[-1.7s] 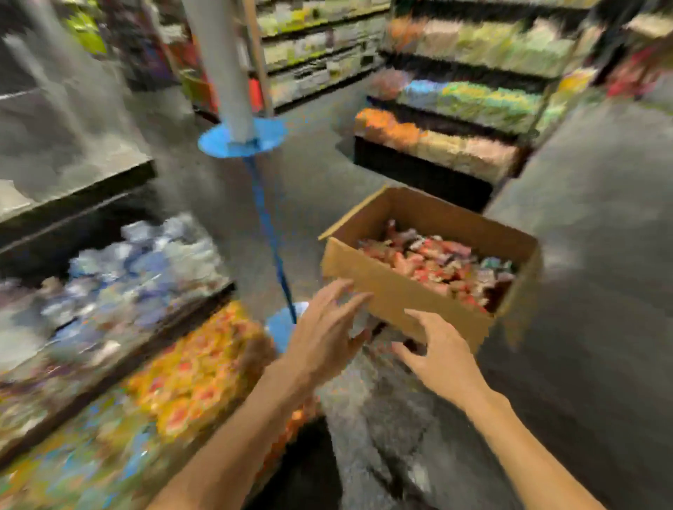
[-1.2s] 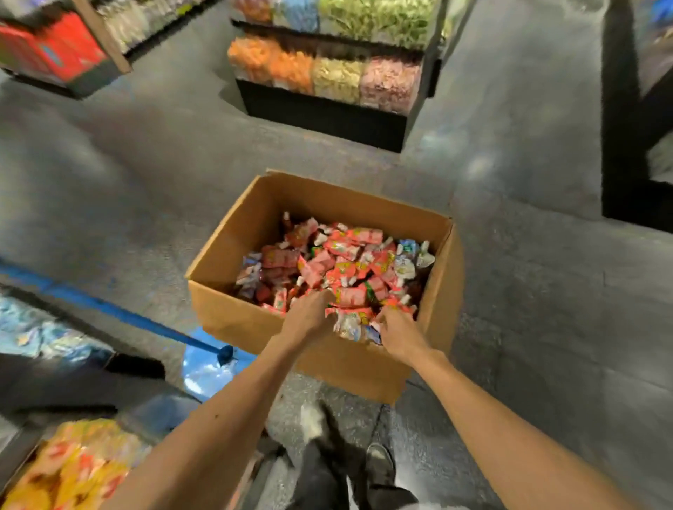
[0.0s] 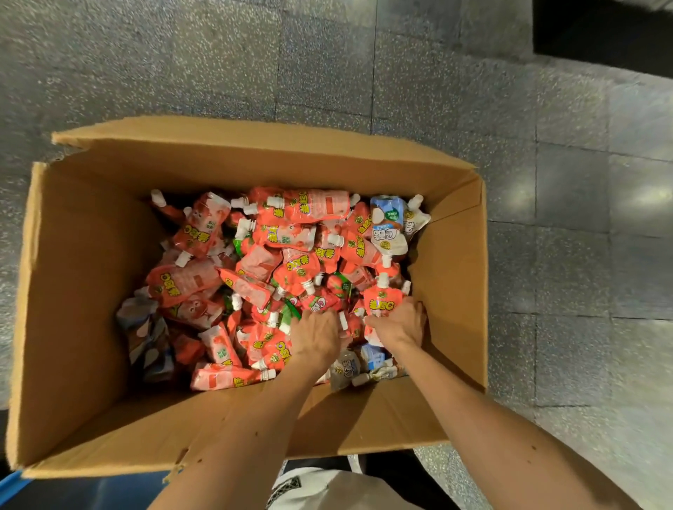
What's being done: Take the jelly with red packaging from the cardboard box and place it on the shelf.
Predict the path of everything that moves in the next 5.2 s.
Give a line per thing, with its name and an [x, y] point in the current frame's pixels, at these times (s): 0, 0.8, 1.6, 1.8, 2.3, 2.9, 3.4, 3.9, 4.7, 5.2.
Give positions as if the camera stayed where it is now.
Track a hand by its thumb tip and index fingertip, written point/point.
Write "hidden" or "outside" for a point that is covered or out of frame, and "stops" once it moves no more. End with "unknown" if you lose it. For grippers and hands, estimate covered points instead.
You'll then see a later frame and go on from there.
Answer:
red jelly pouch: hidden [265, 303] [247, 298] [240, 301] hidden hidden hidden hidden hidden hidden
red jelly pouch: hidden hidden [340, 300] [329, 292] outside hidden hidden hidden hidden hidden
red jelly pouch: [383, 303] [357, 278] [361, 274] [363, 269] outside hidden hidden hidden hidden hidden
left hand: [343, 331]/[329, 322] [288, 315]/[273, 315] [286, 299]/[277, 298] [287, 304]/[280, 309] unknown
right hand: [362, 318]/[398, 305] [357, 290]/[366, 265] [327, 291]/[344, 276] [331, 283]/[330, 277] unknown

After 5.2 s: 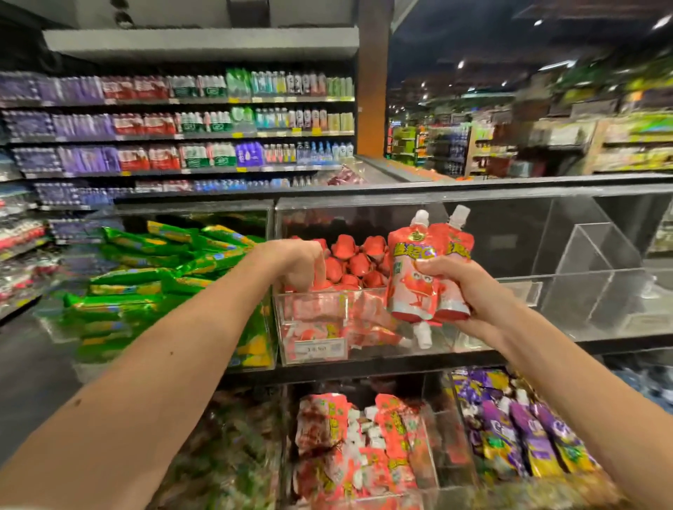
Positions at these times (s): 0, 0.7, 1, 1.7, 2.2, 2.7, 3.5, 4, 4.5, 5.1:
red jelly pouch: [314, 276] [313, 312] stops
red jelly pouch: [413, 271] [411, 240] [387, 227] [332, 279] [333, 280] [333, 280] [333, 280] [333, 280] hidden hidden
red jelly pouch: [421, 326] [413, 289] [387, 276] [386, 259] [381, 247] [373, 255] [373, 307] stops
red jelly pouch: [452, 267] [441, 237] [416, 230] [417, 237] [411, 224] [428, 204] [407, 229] [391, 220] [369, 270] [368, 276]
left hand: [300, 287]/[317, 284] [347, 233]/[342, 243] [387, 228]/[371, 225] [324, 273]/[303, 276] [369, 244]/[368, 197] [373, 256]/[348, 247] [369, 276]/[338, 296] [397, 238]/[373, 218] [369, 267]/[357, 266] [358, 256]/[356, 249]
right hand: [418, 271]/[408, 265] [403, 239]/[394, 234] [376, 224]/[371, 229] [388, 241]/[386, 240] [385, 239]/[382, 229] [400, 220]/[407, 224] [386, 220]/[390, 226] [387, 198]/[387, 202] [383, 276]/[372, 264] [381, 257]/[376, 259]

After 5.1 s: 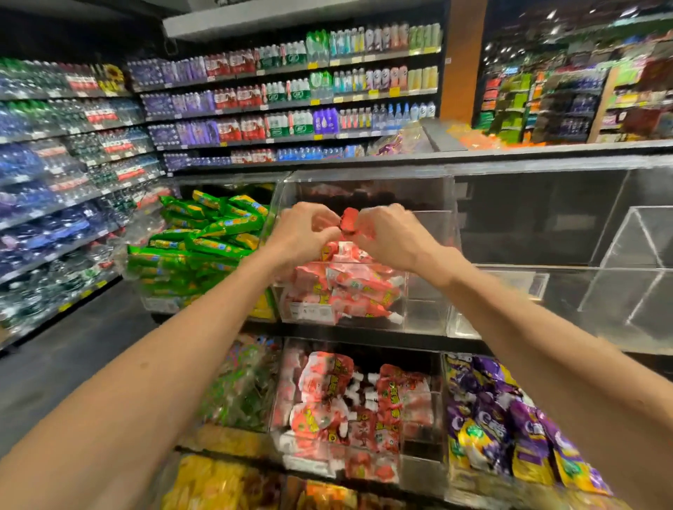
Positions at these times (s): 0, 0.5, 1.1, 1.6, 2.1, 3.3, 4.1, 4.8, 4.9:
left hand: [338, 230]/[341, 223] outside unknown
right hand: [357, 233]/[357, 234] outside unknown

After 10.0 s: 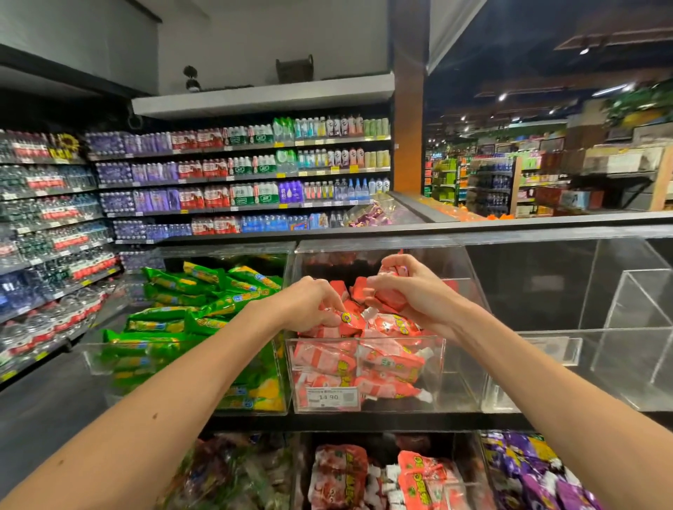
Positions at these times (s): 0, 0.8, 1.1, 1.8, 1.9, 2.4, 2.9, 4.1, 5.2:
red jelly pouch: [343, 315] [330, 322] [330, 322] hidden hidden hidden hidden hidden hidden
red jelly pouch: [389, 289] [330, 277] [324, 276] [336, 284] [336, 284] hidden hidden hidden hidden
left hand: [343, 321]/[347, 309] [326, 269]/[328, 260] [312, 277]/[312, 279] [373, 322]/[379, 312] [453, 378]/[452, 358] unknown
right hand: [364, 286]/[374, 267] [330, 274]/[340, 272] [329, 269]/[338, 275] [413, 359]/[412, 345] [517, 445]/[507, 418] unknown

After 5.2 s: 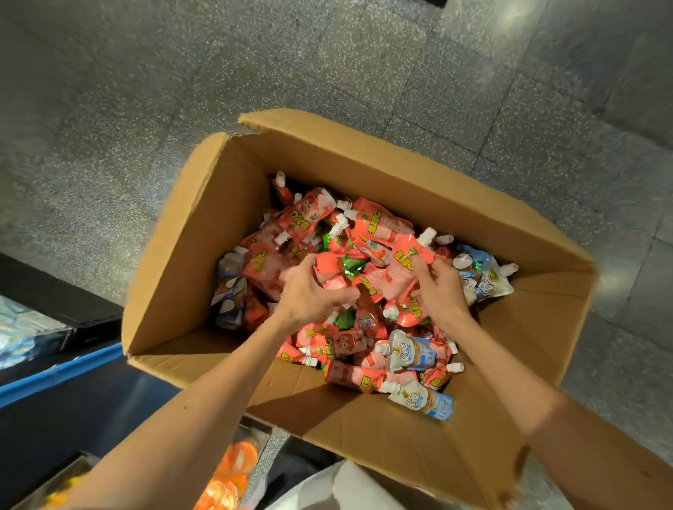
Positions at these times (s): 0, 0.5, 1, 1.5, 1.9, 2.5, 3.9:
red jelly pouch: [331, 273] [160, 423] hidden hidden hidden hidden hidden
red jelly pouch: [408, 305] [222, 405] hidden hidden hidden hidden hidden
red jelly pouch: [404, 265] [197, 353] hidden hidden hidden hidden hidden
left hand: [361, 289]/[329, 264] [141, 381]/[154, 389] unknown
right hand: [413, 253]/[410, 273] [159, 334]/[184, 358] unknown

